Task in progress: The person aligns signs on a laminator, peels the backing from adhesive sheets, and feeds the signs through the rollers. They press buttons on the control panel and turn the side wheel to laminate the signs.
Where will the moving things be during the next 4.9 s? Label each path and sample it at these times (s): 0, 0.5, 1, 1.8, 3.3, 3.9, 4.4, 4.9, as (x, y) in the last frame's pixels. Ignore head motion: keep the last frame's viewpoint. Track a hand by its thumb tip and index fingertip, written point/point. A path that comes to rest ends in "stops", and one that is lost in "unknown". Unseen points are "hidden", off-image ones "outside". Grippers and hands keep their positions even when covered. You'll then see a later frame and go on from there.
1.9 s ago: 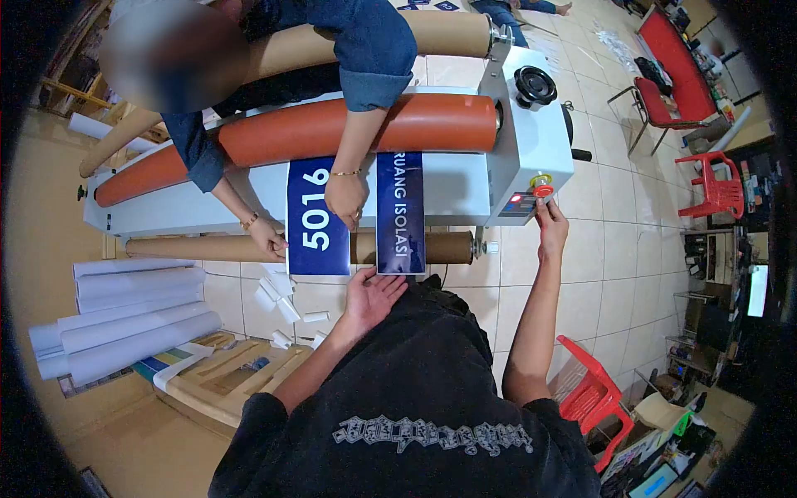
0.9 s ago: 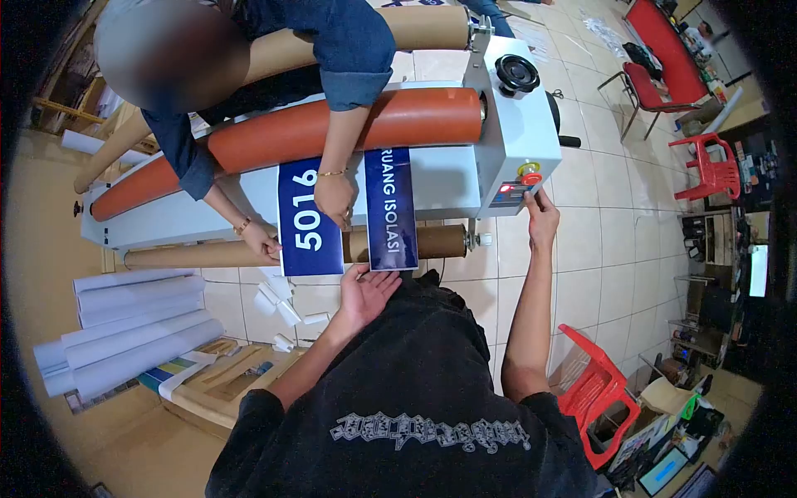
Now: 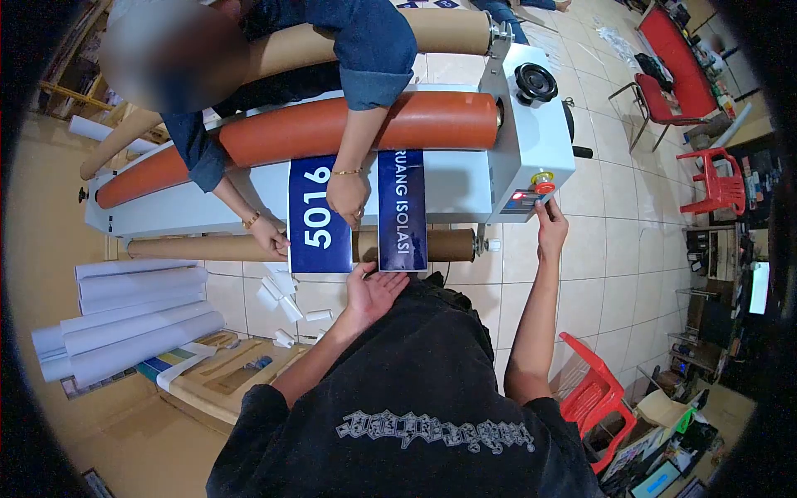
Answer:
blue RUANG ISOLASI sign: (401, 210) (402, 211) (402, 210) (402, 207) (398, 203) (400, 188) stops
white backing paper strip: hidden hidden hidden hidden (402, 234) (398, 107) (400, 114) (399, 115)
left hand: (373, 263)/(396, 263) (374, 261)/(398, 263) (372, 260)/(394, 262) (372, 255)/(394, 258) (368, 250)/(357, 234) (391, 134)/(405, 105) (394, 116)/(398, 91) (385, 93)/(382, 84)
right hand: (538, 201)/(546, 192) (539, 199)/(547, 193) (541, 198)/(546, 194) (537, 201)/(546, 193) (420, 227)/(400, 197) (439, 118)/(446, 102) (406, 163)/(405, 163) (400, 88)/(398, 89)

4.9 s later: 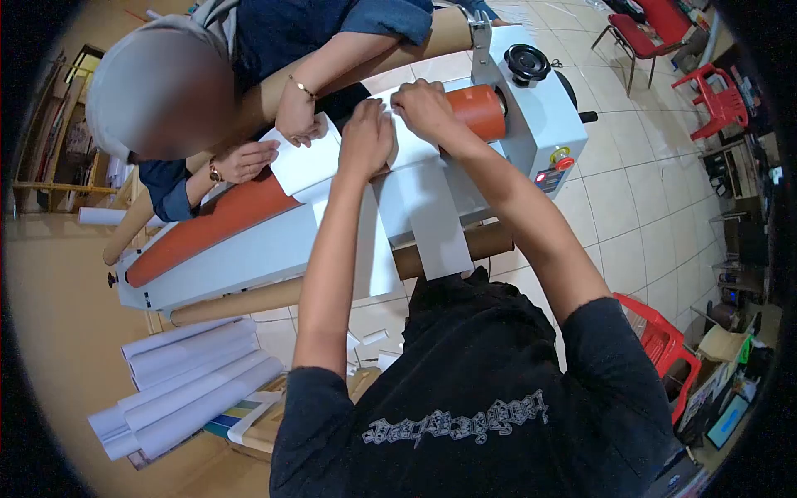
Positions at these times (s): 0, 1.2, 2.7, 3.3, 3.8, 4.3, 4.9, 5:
left hand: (387, 114)/(381, 106) (414, 107)/(403, 104) (415, 116)/(407, 101) stops
right hand: (399, 104)/(397, 105) (563, 173)/(569, 161) stops

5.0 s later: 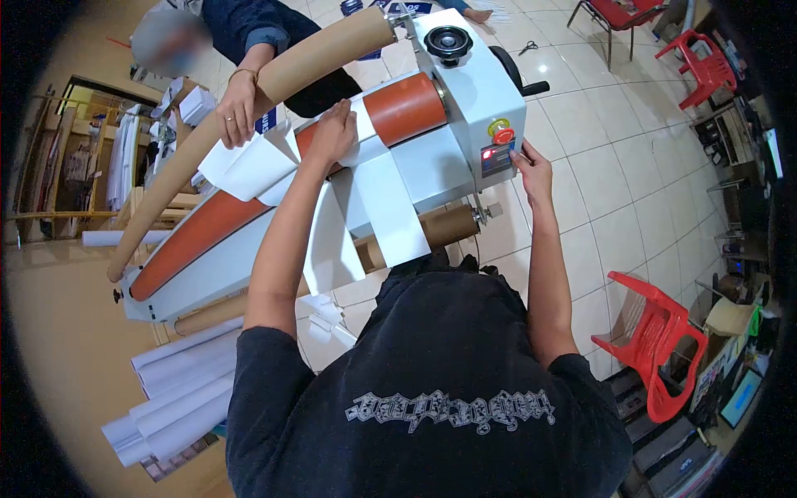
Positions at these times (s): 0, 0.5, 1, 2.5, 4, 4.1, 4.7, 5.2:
blue RUANG ISOLASI sign: (387, 202) (388, 203) (389, 199) (399, 169) (387, 154) (387, 157) (385, 166) (385, 170)
white backing paper strip: (361, 132) (361, 130) (359, 131) (355, 118) (341, 114) stops
left hand: (351, 113)/(346, 101) (353, 113)/(347, 100) (357, 113)/(349, 100) (358, 103)/(354, 102) stops

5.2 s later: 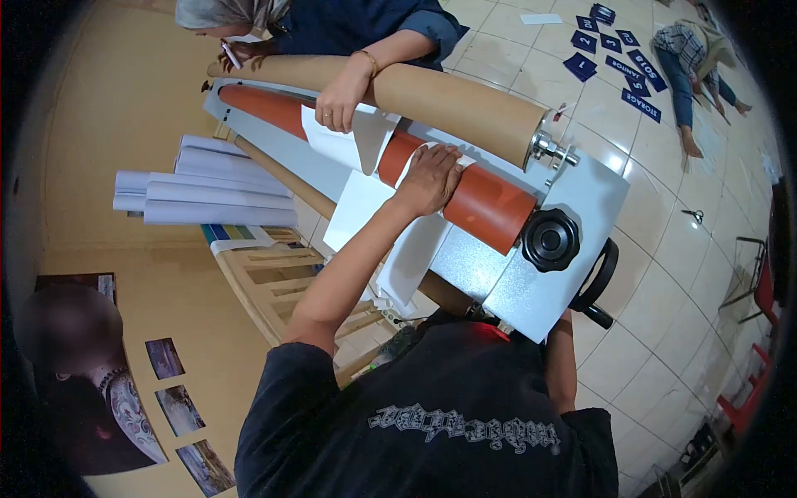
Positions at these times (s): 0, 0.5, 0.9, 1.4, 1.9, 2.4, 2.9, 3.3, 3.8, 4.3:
white backing paper strip: (430, 174) (427, 178) (433, 186) (441, 190) stops
orange laminator roller: (374, 149) (374, 149) (374, 149) (370, 151) (371, 153) (367, 151) (358, 155) stops

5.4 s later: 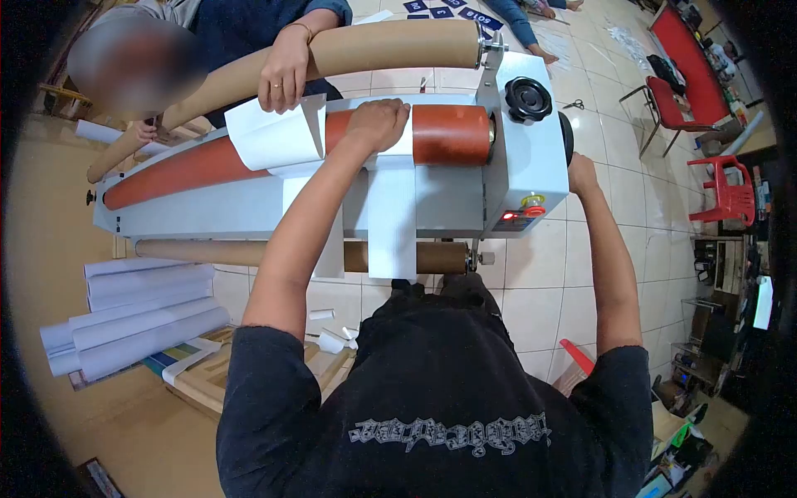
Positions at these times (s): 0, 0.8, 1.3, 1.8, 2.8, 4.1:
right hand: (557, 167)/(566, 166) (577, 198)/(573, 176) unknown

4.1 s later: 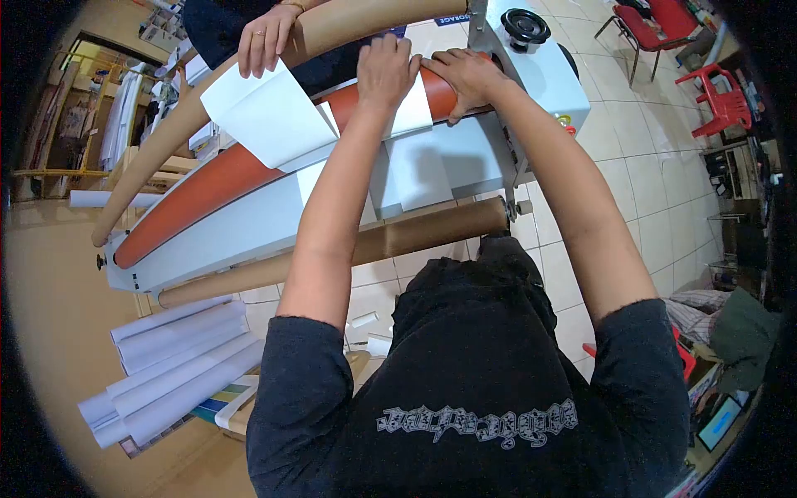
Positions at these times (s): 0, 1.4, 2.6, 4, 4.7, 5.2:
blue RUANG ISOLASI sign: (417, 168) (413, 161) (413, 152) (383, 62) stops
white backing paper strip: (408, 106) (414, 107) (414, 107) (413, 106) (380, 87) (297, 264)
left hand: (420, 58)/(401, 52) (413, 61)/(402, 64) (421, 66)/(405, 69) (417, 59)/(403, 72) (387, 49)/(376, 45) (312, 285)/(294, 269)
right hand: (458, 115)/(425, 58) (460, 109)/(424, 55) (462, 110)/(422, 58) (506, 259)/(502, 240) (503, 248)/(499, 237) (507, 251)/(504, 238)

